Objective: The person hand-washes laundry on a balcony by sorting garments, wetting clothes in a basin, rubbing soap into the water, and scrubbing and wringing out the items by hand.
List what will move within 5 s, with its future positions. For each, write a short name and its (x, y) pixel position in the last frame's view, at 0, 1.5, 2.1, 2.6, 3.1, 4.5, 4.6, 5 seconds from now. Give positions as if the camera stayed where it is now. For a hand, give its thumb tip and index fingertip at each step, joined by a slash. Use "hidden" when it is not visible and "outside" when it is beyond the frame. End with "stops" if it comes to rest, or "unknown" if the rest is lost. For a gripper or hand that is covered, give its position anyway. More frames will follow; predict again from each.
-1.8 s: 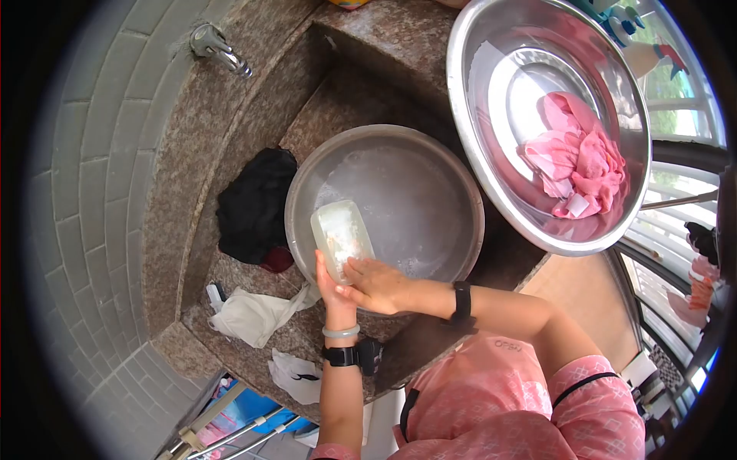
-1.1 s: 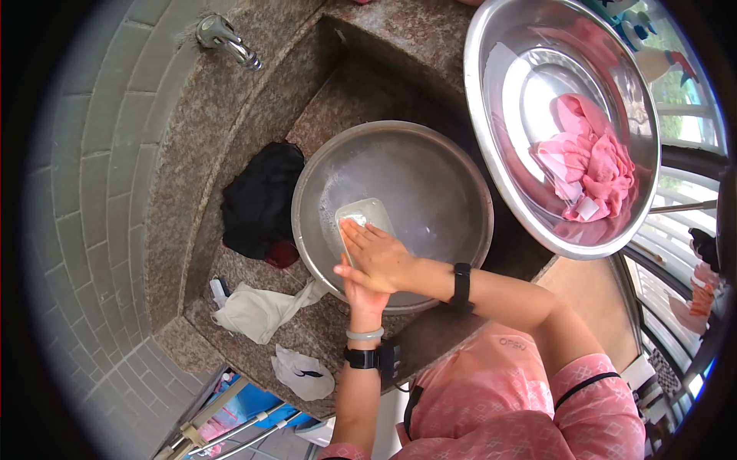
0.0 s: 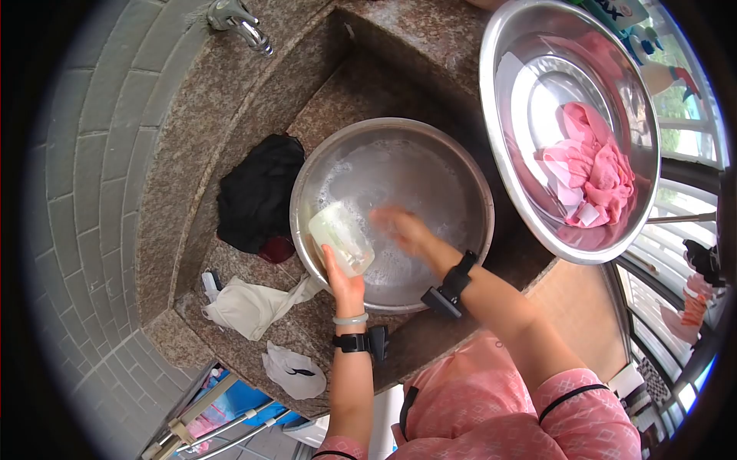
translucent plastic soap box: (342, 237) (353, 249) (351, 254) (355, 245) (350, 245) (420, 21) stops
white cartoon-print garment: (294, 370) (294, 370) (294, 370) (294, 370) (294, 370) (291, 373) (287, 374) (341, 322)
left hand: (323, 245)/(334, 232) (328, 258)/(347, 242) (330, 263)/(348, 247) (329, 253)/(350, 236) (338, 253)/(348, 240) (288, 364)/(268, 366) (282, 367)/(267, 368) (326, 339)/(300, 319)
right hand: (378, 211)/(373, 210) (390, 266)/(375, 262) (394, 247)/(369, 233) (366, 217)/(354, 217) (372, 217)/(359, 219) (394, 92)/(376, 56) (366, 179)/(348, 150) (367, 312)/(357, 294)

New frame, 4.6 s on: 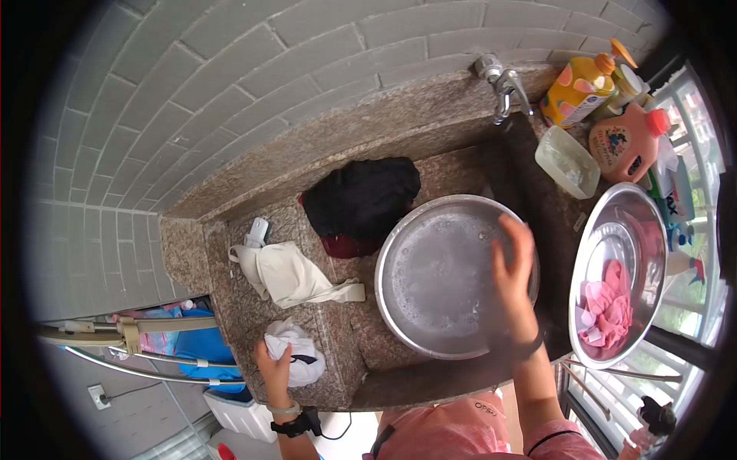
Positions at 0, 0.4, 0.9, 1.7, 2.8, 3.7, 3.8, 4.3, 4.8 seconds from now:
white cartoon-print garment: (296, 353) (408, 332) (470, 284) (452, 265) (453, 291) (448, 295) (449, 296) (453, 290) (442, 293)
left hand: (289, 345)/(272, 337) (392, 339)/(378, 313) (416, 306)/(408, 304) (431, 304)/(435, 268) (437, 318)/(426, 315) (425, 283)/(421, 268) (418, 280)/(419, 275) (376, 288)/(383, 281) (437, 337)/(440, 330)
right hand: (495, 242)/(503, 218) (423, 335)/(419, 318) (537, 261)/(537, 248) (455, 290)/(458, 265) (528, 324)/(514, 314) (464, 287)/(462, 271) (484, 296)/(479, 283) (525, 277)/(527, 268) (459, 288)/(453, 279)

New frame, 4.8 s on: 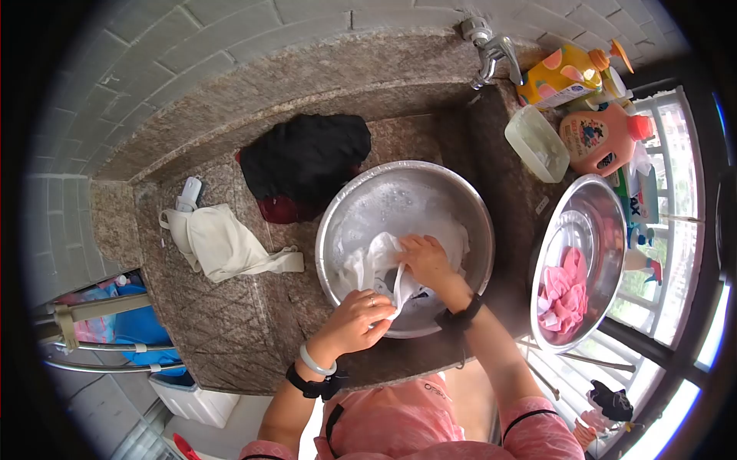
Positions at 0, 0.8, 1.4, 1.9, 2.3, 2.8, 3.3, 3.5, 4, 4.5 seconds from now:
white cartoon-print garment: (391, 267) (395, 280) (573, 423) (409, 260) (421, 275) (482, 308) (430, 293) (403, 284) (241, 346) (180, 344)
cream bra: (221, 243) (221, 243) (221, 243) (221, 243) (221, 243) (221, 243) (221, 243) (221, 243) (221, 243) (195, 228)
left hand: (389, 317)/(393, 310) (340, 293)/(333, 292) unknown
right hand: (408, 262)/(402, 252) (440, 281)/(451, 277) (701, 348)/(708, 310) (430, 277)/(440, 263) (437, 320)/(438, 307) (587, 384)/(593, 338) (441, 264)/(425, 262) (430, 254)/(414, 254) (272, 276)/(271, 278) (194, 254)/(179, 215)

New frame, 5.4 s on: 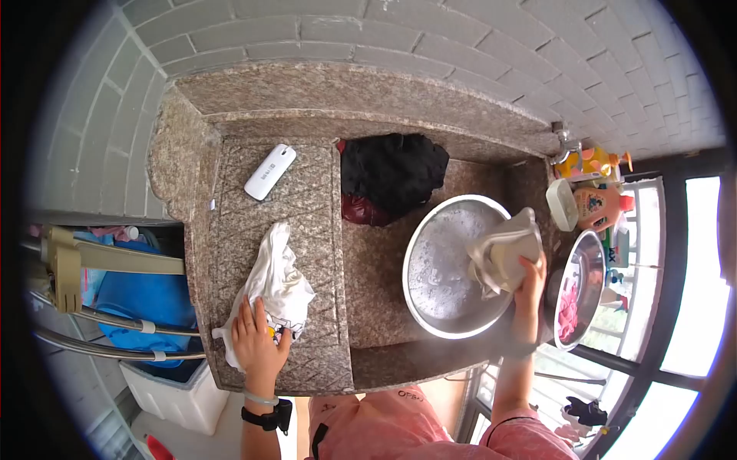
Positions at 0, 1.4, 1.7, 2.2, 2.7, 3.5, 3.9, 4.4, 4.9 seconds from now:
white cartoon-print garment: (274, 293) (263, 316) (266, 316) (261, 320) (264, 320) (261, 318) (261, 315) stops
cream bra: (507, 255) (458, 256) stops
left hand: (286, 329)/(259, 297) (310, 321)/(282, 285) (318, 305)/(286, 277) (318, 308)/(289, 277) (317, 305)/(292, 278) (318, 304)/(290, 275) (315, 302)/(292, 272) (320, 301)/(293, 273) (324, 303)/(295, 272)
right hand: (524, 257)/(535, 241) (308, 319)/(315, 312) (283, 265)/(291, 261) (278, 262)/(287, 260) (288, 263)/(293, 261) (282, 258)/(289, 259) (289, 280)/(299, 284) (284, 257)/(297, 261) (282, 247)/(286, 247)

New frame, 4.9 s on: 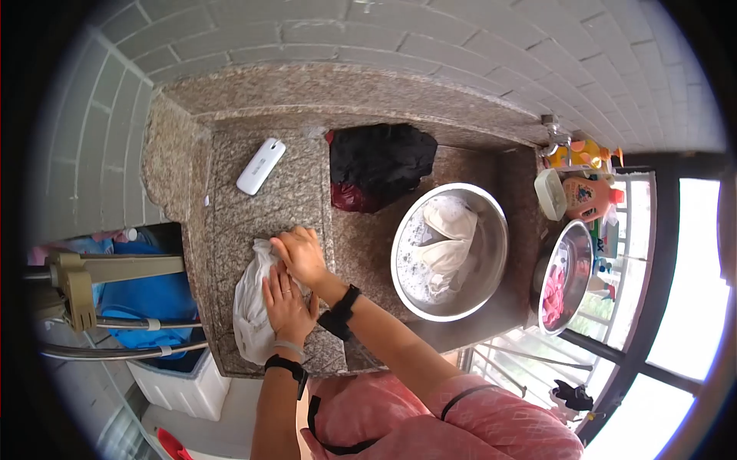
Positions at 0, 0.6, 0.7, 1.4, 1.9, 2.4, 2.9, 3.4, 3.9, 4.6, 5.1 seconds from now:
white cartoon-print garment: (258, 301) (269, 297) (275, 303) stops
cream bra: (444, 239) (444, 239) (446, 243) (447, 247) (451, 250) (434, 237) (448, 245) (447, 249) (454, 251) (434, 255) (437, 267)
left hand: (316, 292)/(289, 264) (316, 290)/(282, 264) (334, 292)/(299, 263) (441, 237)/(446, 242) (442, 231)/(440, 232) (437, 253)/(429, 255) (429, 253)/(438, 261) (434, 247)/(444, 255) (450, 247)/(437, 225) (428, 246)/(412, 236) (426, 255)/(435, 258)
right hand: (275, 241)/(279, 240) (470, 231)/(483, 222) (453, 229)/(469, 215) (457, 243)/(455, 245) (460, 234)/(459, 241) (447, 259)/(449, 258) (450, 254)/(451, 268) (455, 245)/(453, 262) (475, 243)/(476, 240) (443, 266)/(446, 265) (457, 255)/(458, 265)

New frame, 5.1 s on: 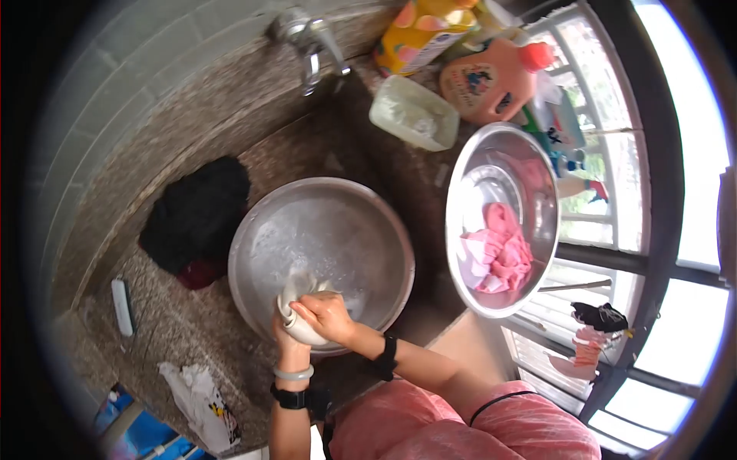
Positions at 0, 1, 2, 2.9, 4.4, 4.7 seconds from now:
cream bra: (301, 310) (293, 304) (287, 332) (282, 355) (301, 362) (298, 371)
pink garment: (497, 251) (497, 251) (493, 246) (506, 323) (327, 236) (327, 236)
shiny steel basin: (503, 220) (503, 220) (503, 220) (503, 220) (506, 223) (499, 238)
left hand: (283, 301)/(296, 297) (297, 325)/(299, 318) (249, 322)/(260, 311) (249, 348)/(256, 337) (264, 351)/(273, 340) (260, 361)/(269, 351)
right hand: (295, 302)/(309, 307) (283, 334)/(289, 333) (501, 273)/(513, 224) (504, 346)/(513, 275) (487, 300)/(487, 299) (486, 321)/(487, 320)

